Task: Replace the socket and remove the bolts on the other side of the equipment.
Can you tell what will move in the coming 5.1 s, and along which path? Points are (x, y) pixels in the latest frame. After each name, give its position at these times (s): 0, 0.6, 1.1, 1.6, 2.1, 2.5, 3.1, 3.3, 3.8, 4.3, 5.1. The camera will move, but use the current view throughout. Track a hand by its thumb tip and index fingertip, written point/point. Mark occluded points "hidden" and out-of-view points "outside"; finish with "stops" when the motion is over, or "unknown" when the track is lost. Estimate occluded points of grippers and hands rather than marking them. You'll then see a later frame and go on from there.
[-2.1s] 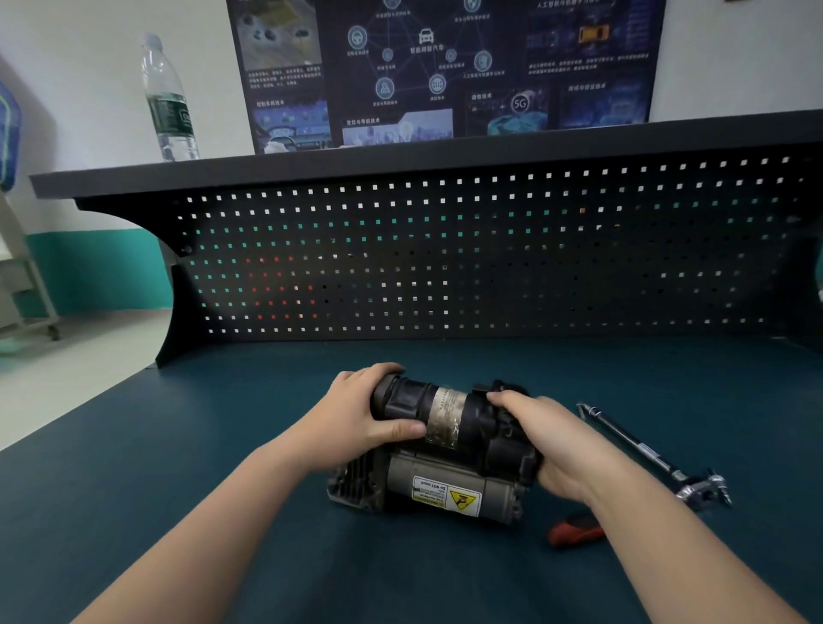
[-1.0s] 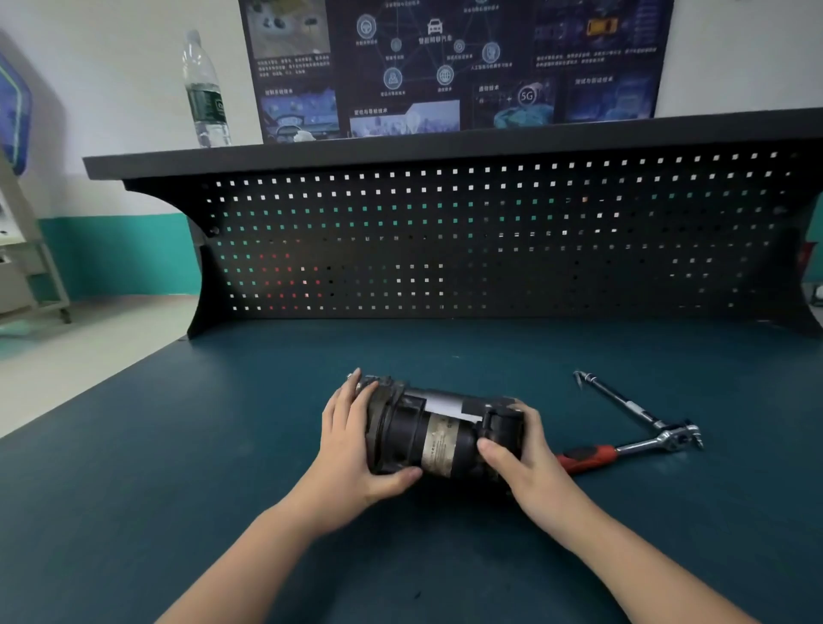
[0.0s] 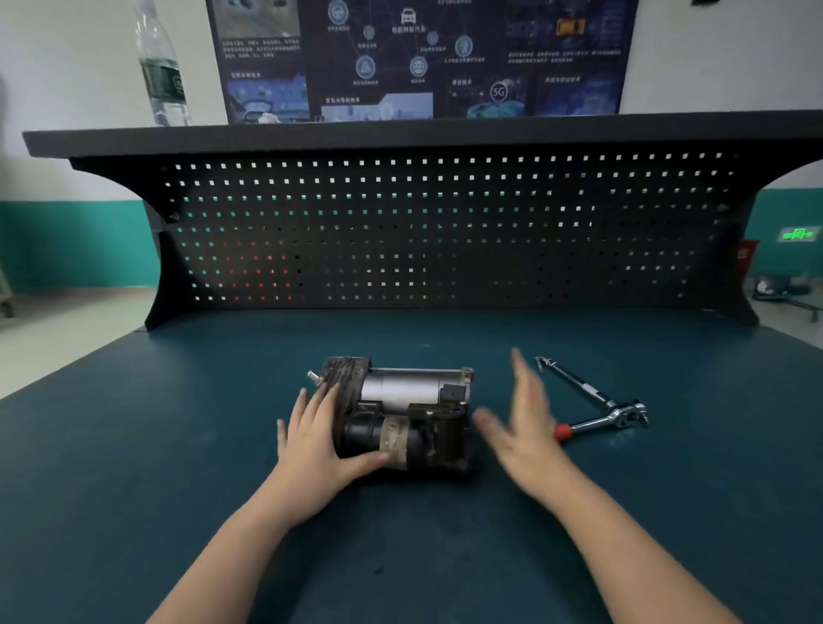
red-handled ratchet wrench: (579, 427) (582, 435) (598, 395) (668, 341) (536, 224) (543, 240) (530, 254) (546, 259) (611, 395) (627, 422) (618, 440)
chrome extension bar: (585, 386) (582, 384) (586, 336) (527, 289) (422, 283) (433, 288) (420, 284) (453, 291) (495, 348) (419, 283) (533, 371)
chrome bit socket: (548, 363) (543, 362) (547, 340) (462, 340) (419, 369) (429, 384) hidden hidden hidden hidden hidden
left hand: (385, 446)/(340, 376) (486, 432)/(467, 401) (478, 417)/(465, 381) (478, 337)/(490, 319) (429, 333)/(443, 338) (443, 345)/(447, 345) (423, 315)/(435, 313) (434, 328)/(448, 314) (459, 350)/(473, 340) (416, 317)/(434, 313) (527, 367)/(532, 391)
right hand: (464, 403)/(510, 351) (595, 414)/(594, 432) (605, 364)/(610, 394) (613, 301)/(638, 322) (602, 213)/(601, 196) (651, 227)/(620, 240) (590, 249)/(569, 258) (571, 244)/(540, 280) (591, 312)/(560, 367) (560, 348)/(583, 382) (529, 326)/(527, 342)

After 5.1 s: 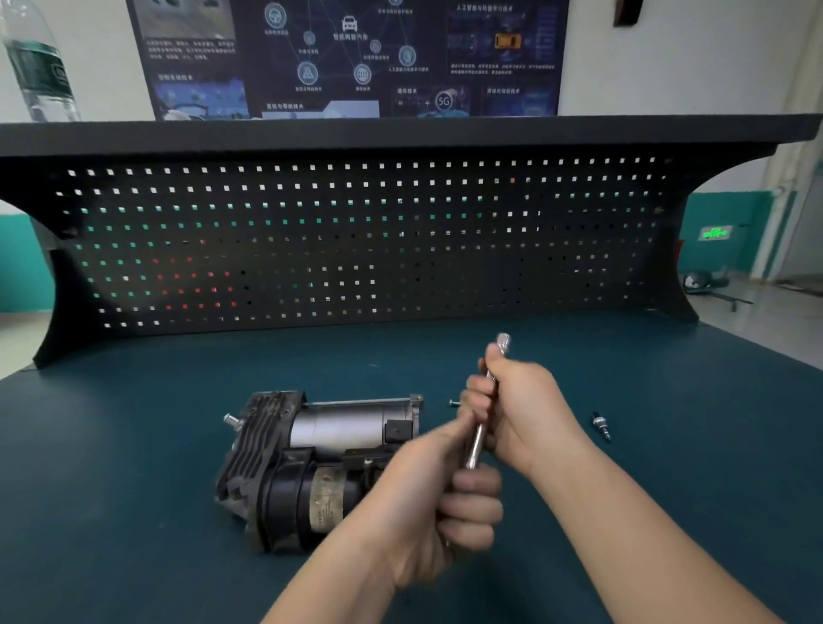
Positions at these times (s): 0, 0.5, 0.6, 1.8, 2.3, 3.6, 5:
red-handled ratchet wrench: (583, 470) (578, 481) (578, 481) (484, 472) (492, 479) (464, 382) (467, 390)
chrome extension bar: (486, 401) (541, 366) (535, 386) hidden hidden (484, 419) (484, 419)
chrome bit socket: hidden (393, 431) (364, 394) (406, 411) (408, 418) (352, 404) (371, 418)
left hand: (477, 402)/(485, 432) (395, 406)/(382, 369) (372, 382)/(368, 366) (415, 421)/(425, 399) (427, 427)/(430, 411) (370, 408)/(371, 406) (377, 428)/(387, 429)
right hand: (480, 347)/(477, 367) (530, 348)/(527, 354) (520, 367)/(527, 374) (430, 396)/(439, 443) (423, 393)/(451, 445) (525, 342)/(507, 354) (498, 363)/(507, 387)

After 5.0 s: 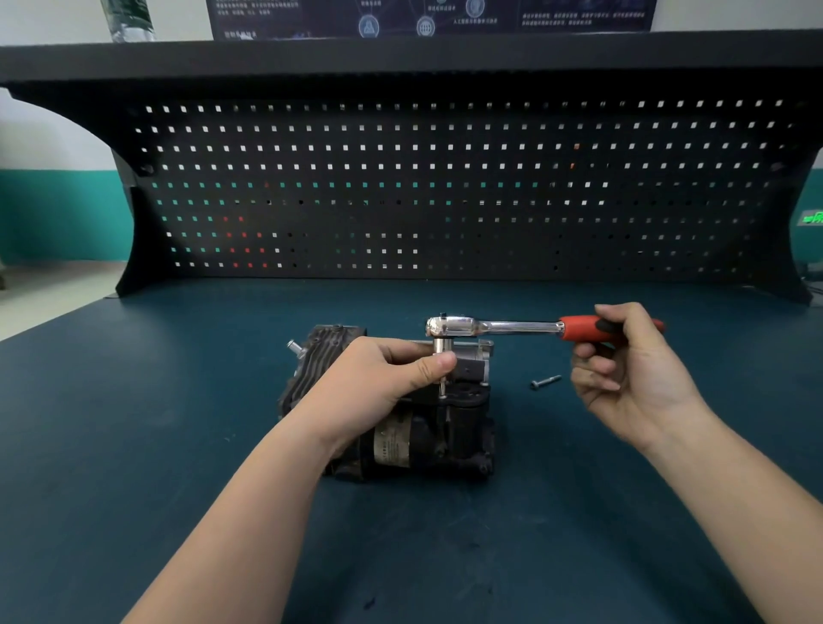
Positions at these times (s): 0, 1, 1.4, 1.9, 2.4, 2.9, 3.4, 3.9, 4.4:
red-handled ratchet wrench: (556, 328) (545, 351) (566, 337) (577, 332) (577, 330) (576, 327) (576, 325) (578, 344) (465, 376)
chrome bit socket: (444, 350) (441, 349) (439, 344) (448, 341) (449, 340) (449, 340) (449, 339) (448, 342) (430, 338)
right hand: (591, 306)/(602, 331) (604, 310)/(617, 348) (616, 319)/(590, 330) (596, 300)/(600, 331) unknown

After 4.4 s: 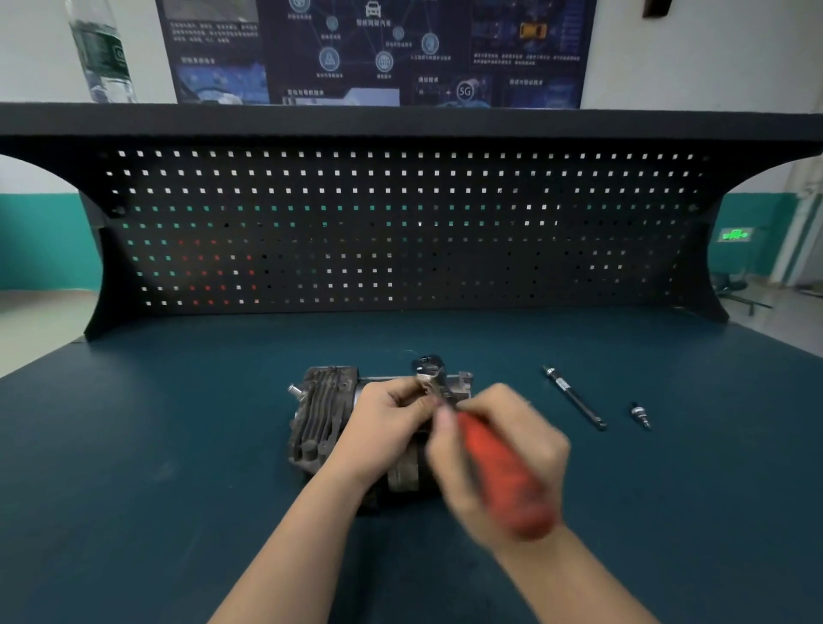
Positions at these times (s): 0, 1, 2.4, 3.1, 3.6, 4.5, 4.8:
red-handled ratchet wrench: (465, 427) (537, 380) (541, 367) (542, 359) (547, 365) (538, 356) (478, 405)
chrome bit socket: (428, 390) (441, 379) stops
left hand: (446, 398)/(460, 399) (447, 384)/(467, 388) (449, 380)/(464, 386) (447, 378)/(463, 385) (462, 385)/(464, 377) (456, 383)/(462, 381) (447, 388)/(460, 393)
right hand: (445, 412)/(458, 435) (525, 347)/(529, 384) (531, 339)/(541, 368) (534, 333)/(537, 358) (547, 347)/(536, 354) (533, 329)/(535, 353) (446, 376)/(471, 400)

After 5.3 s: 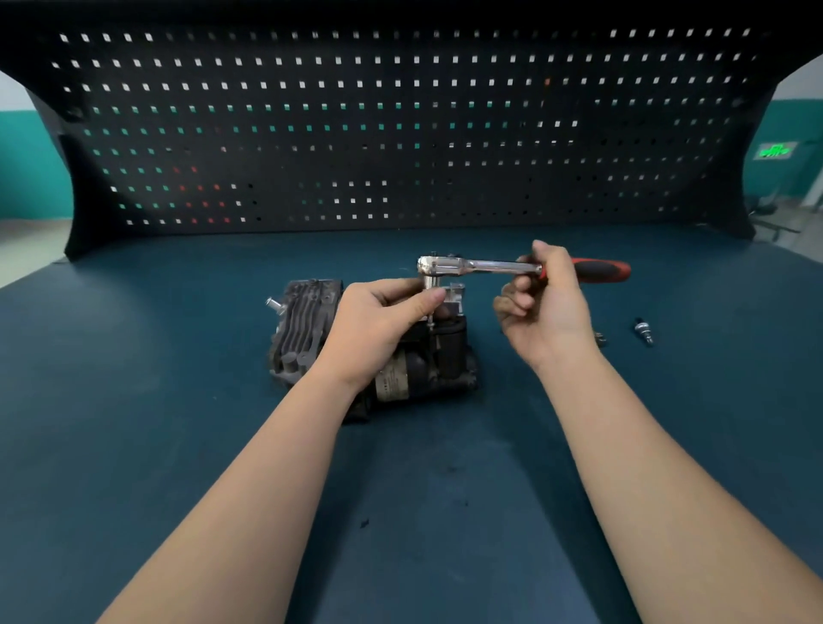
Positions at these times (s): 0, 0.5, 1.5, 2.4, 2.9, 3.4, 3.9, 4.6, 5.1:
red-handled ratchet wrench: (534, 269) (465, 311) (519, 272) (540, 262) (449, 324) (534, 258) (539, 262) (534, 258) (461, 315)
right hand: (529, 243)/(527, 265) (433, 287)/(451, 301) (496, 241)/(518, 270) (537, 236)/(537, 259) (420, 290)/(448, 296) (523, 240)/(523, 262) (539, 237)/(534, 269) (529, 239)/(523, 257) (425, 297)/(432, 295)

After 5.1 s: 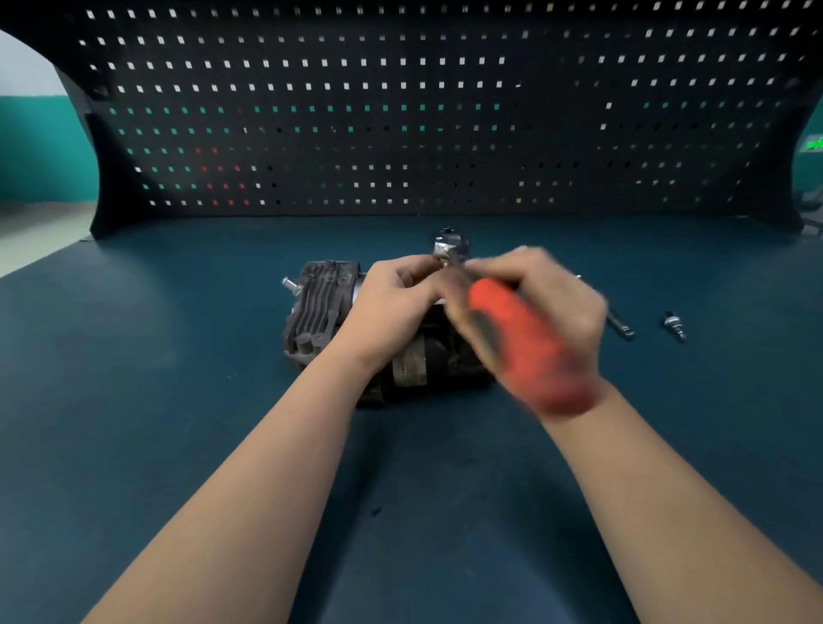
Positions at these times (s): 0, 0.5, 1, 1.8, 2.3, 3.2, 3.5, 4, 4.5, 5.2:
red-handled ratchet wrench: (486, 296) (567, 227) (562, 248) (556, 254) (566, 241) (543, 260) (490, 258) (549, 236) (560, 221) (559, 219)
left hand: (459, 280)/(477, 285) (459, 261)/(476, 267) (465, 273)/(476, 269) (466, 270)/(472, 270) (453, 260)/(469, 268) (457, 270)/(468, 272) (452, 266)/(466, 274) (453, 265)/(469, 276) (454, 266)/(459, 283) (453, 268)/(464, 282)
right hand: (447, 276)/(455, 273) (556, 199)/(549, 234) (556, 221)/(555, 244) (537, 239)/(544, 249) (561, 211)/(547, 245) (531, 246)/(537, 256) (450, 238)/(481, 255) (539, 216)/(541, 239) (538, 197)/(539, 223) (526, 203)/(535, 220)

